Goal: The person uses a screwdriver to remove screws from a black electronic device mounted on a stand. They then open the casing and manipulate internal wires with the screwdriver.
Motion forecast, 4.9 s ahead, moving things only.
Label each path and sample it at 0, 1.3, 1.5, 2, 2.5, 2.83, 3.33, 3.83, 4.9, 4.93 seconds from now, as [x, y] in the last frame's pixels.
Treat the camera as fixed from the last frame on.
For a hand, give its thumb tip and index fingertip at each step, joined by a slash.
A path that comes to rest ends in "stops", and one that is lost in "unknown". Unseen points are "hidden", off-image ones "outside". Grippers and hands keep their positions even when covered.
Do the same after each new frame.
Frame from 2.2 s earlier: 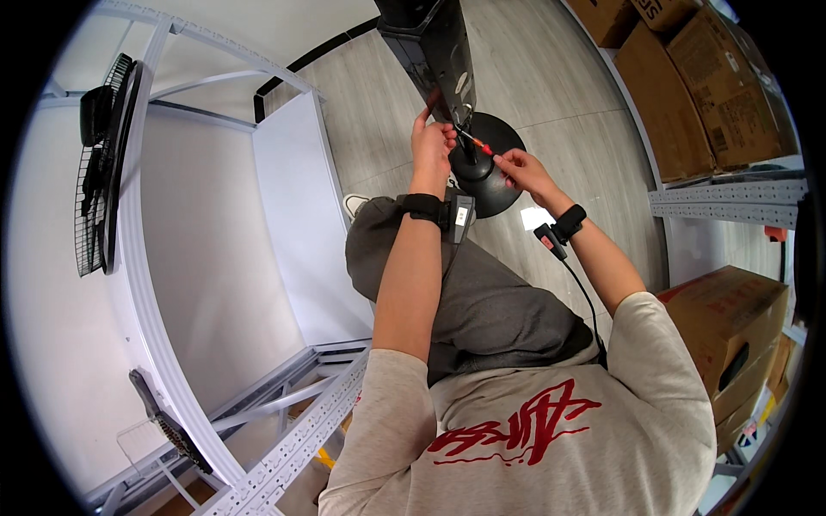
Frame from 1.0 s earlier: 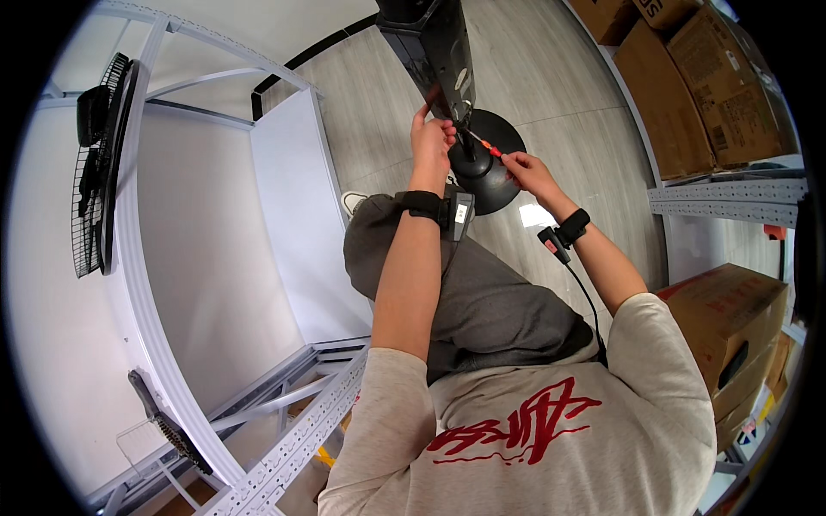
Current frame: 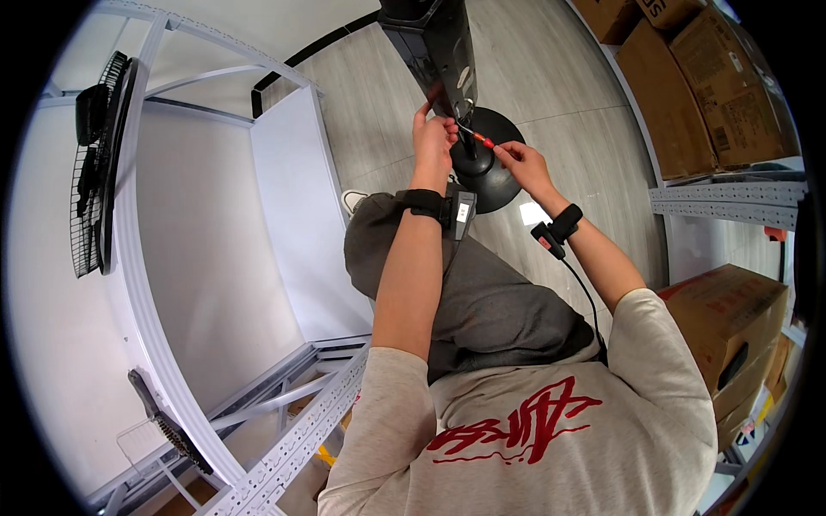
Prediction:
red and black screwdriver: [492, 144] [491, 150] [492, 150] [491, 148] [499, 152] [507, 155] [502, 154] [521, 131] [505, 110] [505, 111]
left hand: [444, 119]/[432, 100] [445, 120]/[430, 99] [445, 121]/[430, 99] [446, 121]/[431, 99] [442, 121]/[426, 110] [439, 125]/[442, 122] [459, 117]/[468, 127] [440, 125]/[445, 121] [447, 120]/[437, 103] [446, 120]/[437, 103]
right hand: [496, 150]/[497, 151] [494, 145]/[497, 160] [493, 146]/[497, 161] [490, 153]/[495, 158] [498, 162]/[506, 158] [507, 166]/[514, 162] [505, 168]/[512, 162] [521, 141]/[528, 138] [508, 118]/[512, 114] [508, 119]/[512, 113]

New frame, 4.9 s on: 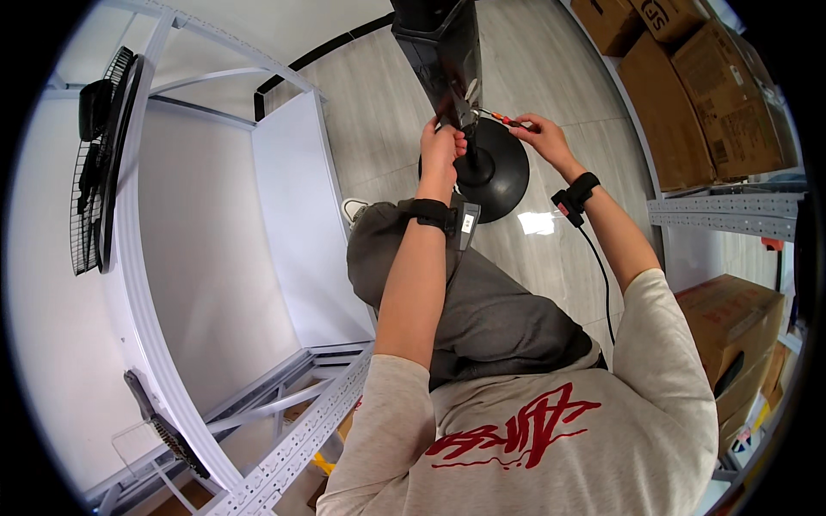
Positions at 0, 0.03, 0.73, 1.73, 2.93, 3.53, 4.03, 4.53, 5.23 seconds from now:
right hand: [513, 130]/[516, 125] [513, 130]/[517, 124] [515, 123]/[516, 119] [510, 124]/[512, 137] [503, 120]/[503, 131] stops

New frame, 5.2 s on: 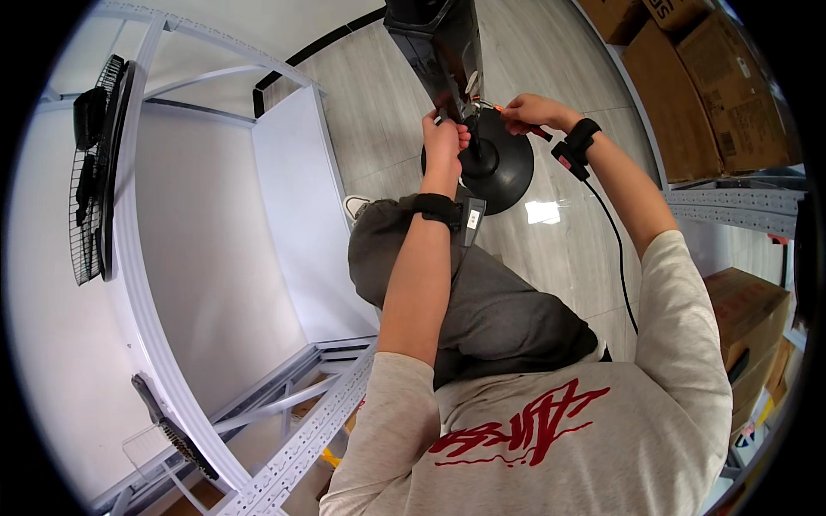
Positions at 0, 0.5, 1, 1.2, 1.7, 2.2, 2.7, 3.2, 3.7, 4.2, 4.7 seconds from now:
right hand: [501, 114]/[508, 126] [500, 118]/[508, 113] [502, 115]/[510, 119] [499, 117]/[509, 116] [495, 113]/[507, 118] [496, 115]/[500, 113] [497, 111]/[505, 117] [498, 111]/[505, 109] stops

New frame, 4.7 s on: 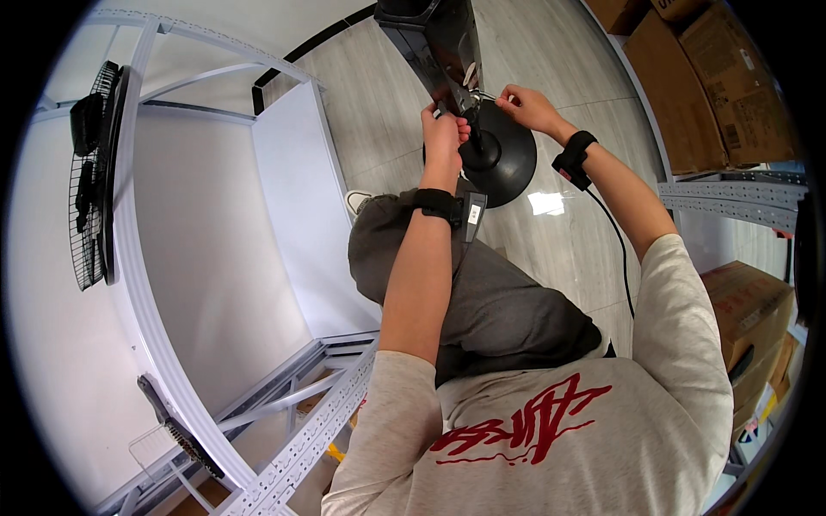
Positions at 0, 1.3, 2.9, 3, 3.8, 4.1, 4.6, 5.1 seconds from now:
red and black screwdriver: [506, 103] [526, 127] [147, 297] [150, 300] [153, 291] [152, 290] [152, 295] [163, 264]
left hand: [454, 119]/[439, 101] [470, 119]/[477, 125] [137, 315]/[136, 305] [140, 316]/[142, 307] [150, 325]/[142, 319] [149, 328]/[139, 322] [150, 331]/[141, 320] [121, 323]/[106, 308]
right hand: [497, 99]/[503, 102] [513, 131]/[521, 124] [129, 315]/[141, 306] [131, 315]/[145, 307] [131, 307]/[151, 308] [130, 306]/[151, 306] [128, 309]/[147, 309] [143, 281]/[155, 274]

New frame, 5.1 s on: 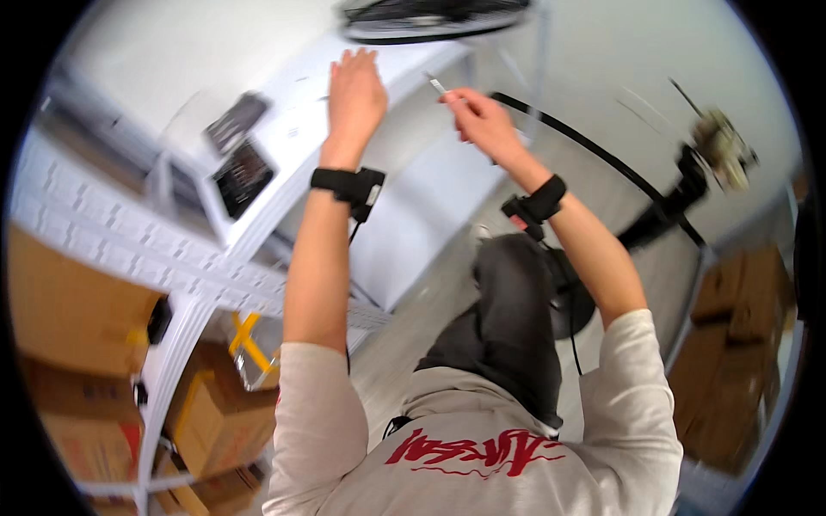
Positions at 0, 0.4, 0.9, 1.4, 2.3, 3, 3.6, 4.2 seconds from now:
red and black screwdriver: [462, 114] [595, 254] [623, 311] [625, 310] [623, 309] [617, 293] [608, 277] [596, 260]
black control panel casing: [640, 223] [640, 223] [624, 218] [627, 214] [593, 191] [573, 245] [557, 243] [558, 246]
left hand: [370, 75]/[373, 55] [596, 189]/[591, 170] [628, 216]/[634, 205] [621, 211]/[637, 205] [586, 164]/[587, 164] [553, 164]/[571, 179] [545, 188]/[557, 195] [550, 204]/[557, 210]
right hand: [446, 99]/[441, 105] [599, 244]/[588, 241] [634, 296]/[621, 292] [636, 298]/[624, 294] [636, 294]/[622, 288] [613, 303]/[617, 288] [609, 293]/[612, 276] [607, 256]/[601, 255]

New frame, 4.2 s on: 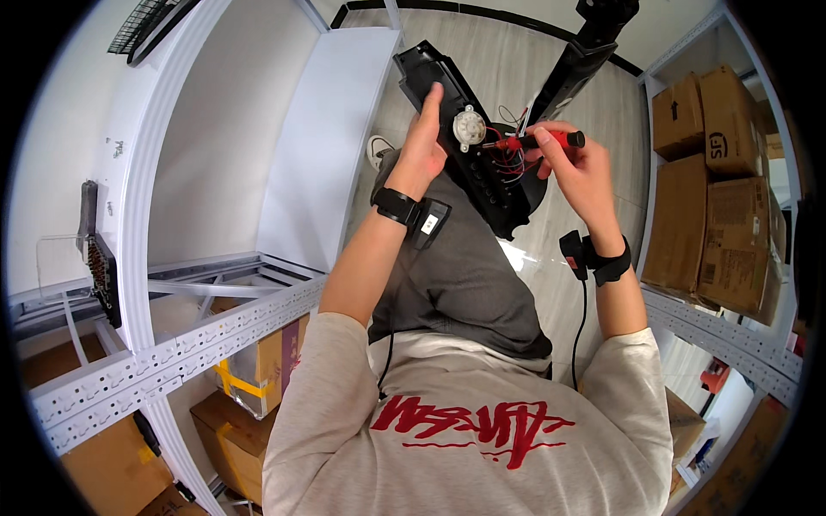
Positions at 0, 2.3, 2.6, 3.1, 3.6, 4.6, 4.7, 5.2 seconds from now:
red and black screwdriver: [527, 142] [525, 156] [521, 150] [515, 150] [512, 147] [517, 146] [511, 145] [510, 147]
left hand: [440, 90]/[455, 93] [479, 116]/[475, 117] stops
right hand: [540, 134]/[531, 133] [538, 157]/[528, 149] [532, 149]/[527, 143] [526, 146]/[538, 146] [522, 148]/[544, 144] [543, 135]/[574, 139] [534, 140]/[562, 140] [536, 144]/[543, 129]

